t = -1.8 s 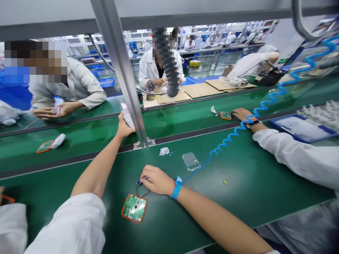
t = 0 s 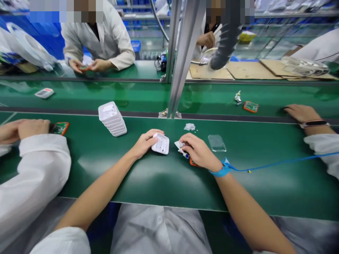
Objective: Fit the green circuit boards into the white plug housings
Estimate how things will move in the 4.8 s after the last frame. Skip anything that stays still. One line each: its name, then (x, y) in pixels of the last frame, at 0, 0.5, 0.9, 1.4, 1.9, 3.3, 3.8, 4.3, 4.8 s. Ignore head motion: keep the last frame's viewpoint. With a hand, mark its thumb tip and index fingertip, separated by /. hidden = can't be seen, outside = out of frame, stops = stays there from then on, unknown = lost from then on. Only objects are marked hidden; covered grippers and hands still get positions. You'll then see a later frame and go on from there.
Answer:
green circuit board in orange frame: (192, 161) (174, 168) (173, 168) (175, 165) hidden (178, 140) (178, 142) (187, 158) hidden
white plug housing: (160, 144) (165, 154) (166, 156) (168, 153) (168, 150) (166, 146) (168, 148) (177, 143) hidden
left hand: (160, 137)/(163, 135) (162, 141)/(168, 149) (170, 154)/(172, 152) (170, 154)/(171, 136) (168, 164)/(172, 138) (166, 162)/(168, 136) (165, 162)/(171, 138) (168, 159)/(164, 133) (167, 156)/(167, 142)
right hand: (185, 145)/(180, 146) (169, 154)/(168, 152) (173, 151)/(170, 153) (171, 149)/(169, 147) (169, 150)/(167, 153) (173, 148)/(170, 150) (169, 142)/(171, 137) (176, 144)/(179, 140) unknown

